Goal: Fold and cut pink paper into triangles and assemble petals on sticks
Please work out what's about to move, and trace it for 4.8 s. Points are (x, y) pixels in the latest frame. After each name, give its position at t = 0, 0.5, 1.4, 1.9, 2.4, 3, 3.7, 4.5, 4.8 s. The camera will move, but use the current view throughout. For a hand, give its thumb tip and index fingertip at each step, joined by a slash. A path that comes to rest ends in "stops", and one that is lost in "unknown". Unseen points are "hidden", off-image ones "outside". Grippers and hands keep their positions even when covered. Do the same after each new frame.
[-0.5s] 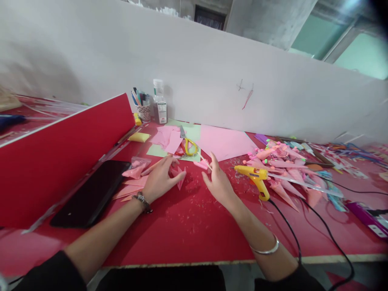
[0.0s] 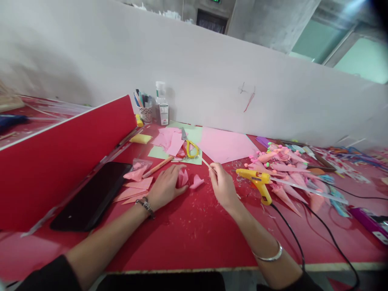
thin wooden stick: (219, 177) (210, 176) (205, 181) (209, 177) (213, 179) (213, 180) (210, 187) stops
folded pink paper petal: (182, 177) (182, 166) (180, 165) (188, 169) (195, 175) (194, 176) (197, 180) stops
left hand: (188, 185)/(186, 168) (183, 168)/(182, 172) (180, 170)/(182, 162) (187, 175)/(188, 174) (189, 179)/(192, 182) (190, 179)/(185, 188) (192, 186)/(192, 185) (191, 184)/(186, 195) (190, 180)/(184, 196)
right hand: (211, 171)/(207, 167) (205, 176)/(196, 170) (199, 184)/(193, 180) (200, 178)/(196, 173) (196, 180)/(197, 184) (196, 180)/(194, 182) (195, 184)/(188, 184) stops

